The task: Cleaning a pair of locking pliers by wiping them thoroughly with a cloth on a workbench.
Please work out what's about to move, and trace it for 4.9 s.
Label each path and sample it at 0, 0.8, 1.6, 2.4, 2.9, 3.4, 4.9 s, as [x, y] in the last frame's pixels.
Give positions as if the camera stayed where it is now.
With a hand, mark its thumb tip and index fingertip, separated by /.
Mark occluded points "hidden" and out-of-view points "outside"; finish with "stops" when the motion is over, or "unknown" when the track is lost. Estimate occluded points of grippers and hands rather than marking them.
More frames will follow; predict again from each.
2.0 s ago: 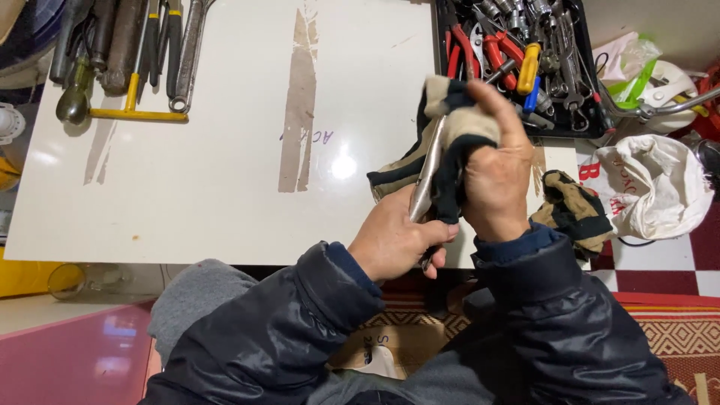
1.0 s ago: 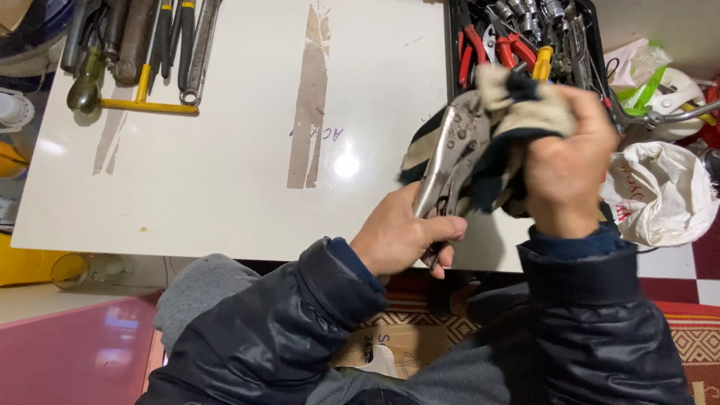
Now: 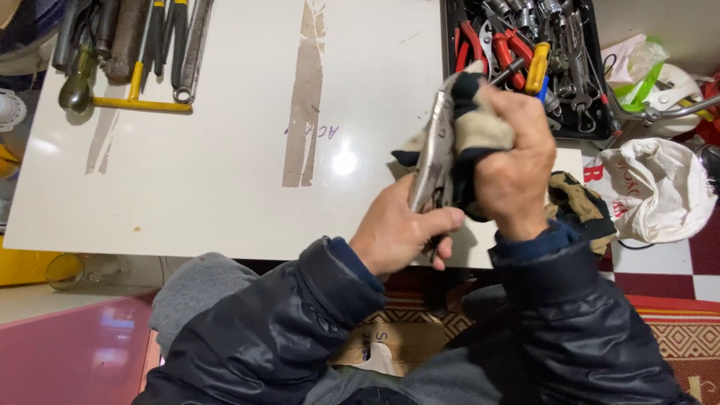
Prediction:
steel locking pliers: [434, 160] [428, 155] [420, 179] [429, 159] [425, 134] [423, 159] [428, 170]
beige and black striped cloth: [475, 135] [469, 136] [443, 161] [467, 147] [443, 178] [455, 159] [459, 154]
left hand: [464, 215]/[446, 206] [459, 207]/[444, 194] [444, 214]/[440, 191] [457, 209]/[444, 193] [456, 210]/[444, 195] [459, 213]/[444, 192] [454, 217]/[443, 206]
right hand: [485, 113]/[470, 91] [471, 131]/[462, 114] [449, 156]/[433, 144] [472, 134]/[467, 146] [437, 160]/[421, 142] [471, 140]/[443, 122] [469, 122]/[453, 122]

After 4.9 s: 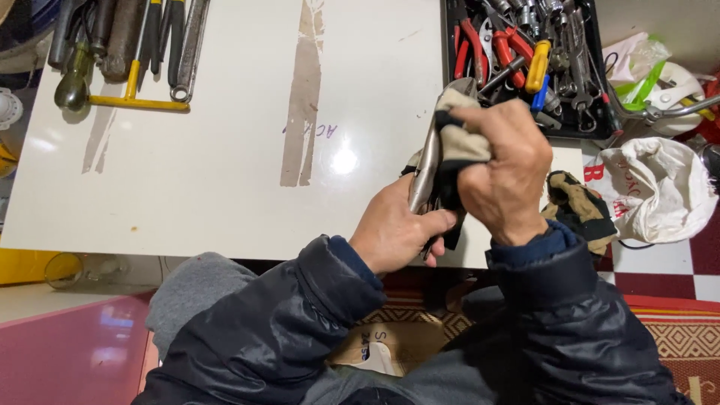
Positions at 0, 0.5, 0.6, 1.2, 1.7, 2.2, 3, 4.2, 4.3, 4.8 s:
steel locking pliers: [429, 169] [436, 163] [444, 158] [436, 165] [425, 181] [437, 170] [445, 178] [431, 142] [431, 139] [430, 153]
beige and black striped cloth: [460, 152] [478, 139] [495, 132] [471, 140] [455, 164] [469, 142] [480, 152] [479, 171] [472, 171] [473, 153]
left hand: [454, 216]/[443, 205] [454, 215]/[444, 203] [455, 216]/[443, 206] [453, 219]/[444, 203] [452, 222]/[445, 204] [457, 223]/[447, 209] [463, 228]/[448, 218] [457, 198]/[443, 185] [460, 195]/[450, 178] [455, 205]/[442, 193]
right hand: [470, 120]/[454, 120] [480, 110]/[473, 94] [510, 113]/[496, 84] [485, 116]/[471, 122] [461, 170]/[441, 144] [486, 109]/[466, 104] [501, 140]/[478, 118] [498, 165]/[473, 134] [476, 176]/[461, 137] [473, 127]/[473, 110]

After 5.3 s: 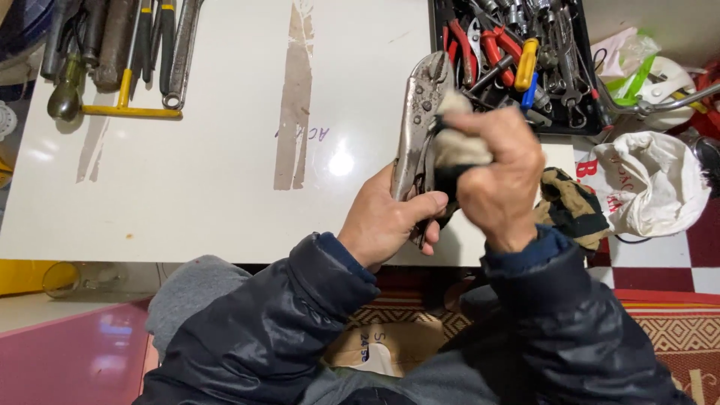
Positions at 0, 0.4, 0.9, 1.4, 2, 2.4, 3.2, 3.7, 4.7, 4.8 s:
steel locking pliers: [419, 144] [412, 145] [402, 144] [415, 152] [425, 165] [439, 170] [440, 182] [449, 187] stops
beige and black striped cloth: [459, 153] [456, 152] [440, 172] [458, 161] [466, 136] [496, 130] [492, 144] stops
left hand: [447, 200]/[434, 186] [443, 197]/[429, 185] [437, 203]/[431, 191] [443, 204]/[429, 192] [449, 215]/[435, 204] [459, 227]/[444, 218] [459, 237]/[444, 227] [456, 243]/[443, 236] [460, 240]/[445, 231] [465, 246]/[444, 232]
right hand: [471, 137]/[448, 125] [454, 131]/[445, 122] [438, 160]/[421, 156] [443, 143]/[441, 130] [466, 114]/[462, 99] [499, 94]/[497, 78] [492, 146]/[477, 116] [494, 110]/[482, 85] [476, 150]/[475, 115] [476, 134]/[474, 106]

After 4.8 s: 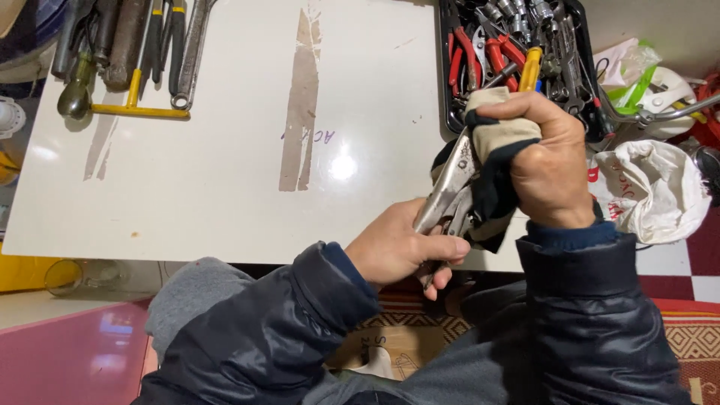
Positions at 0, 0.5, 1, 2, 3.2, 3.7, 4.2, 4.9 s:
steel locking pliers: [451, 189] [439, 177] [447, 169] [445, 178] [433, 198] [454, 179] [449, 211] [439, 209]
beige and black striped cloth: [496, 152] [487, 143] [502, 133] [495, 143] [462, 147] [520, 125] [474, 153] [466, 162]
left hand: [470, 248]/[448, 234] [463, 228]/[452, 226] [468, 227]/[452, 216] [465, 235]/[451, 226] [462, 235]/[443, 228] [469, 241]/[454, 228] [458, 261]/[448, 251] [458, 248]/[447, 241]
right hand: [481, 138]/[480, 110] [479, 144]/[484, 106] [511, 112]/[497, 79] [479, 132]/[490, 96] [465, 159]/[458, 108] [558, 83]/[519, 67] [484, 149]/[475, 128] [459, 167]/[455, 123]

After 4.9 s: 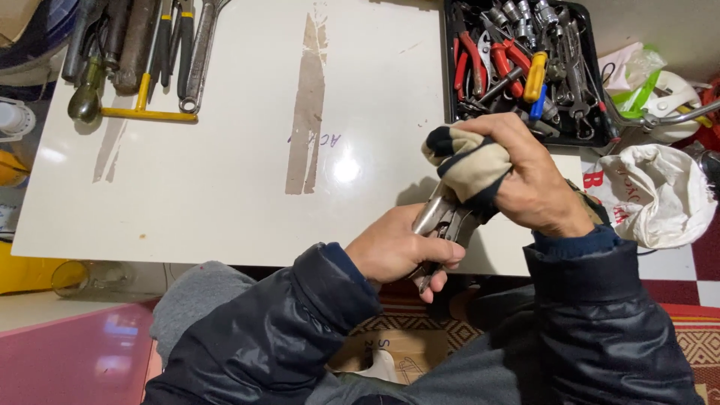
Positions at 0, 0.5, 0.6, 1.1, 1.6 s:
steel locking pliers: [443, 211] [463, 210] [463, 206] [447, 212] [459, 212]
beige and black striped cloth: [470, 165] [494, 153] [504, 148] [494, 181] [503, 160]
left hand: [462, 250]/[452, 243] [468, 264]/[458, 248] [470, 263]/[458, 245] [465, 261]/[455, 255] [473, 266]/[458, 251]
right hand: [463, 171]/[459, 127] [488, 160]/[489, 158] [491, 132]/[504, 157] [501, 193]/[483, 154] [505, 163]/[510, 126]

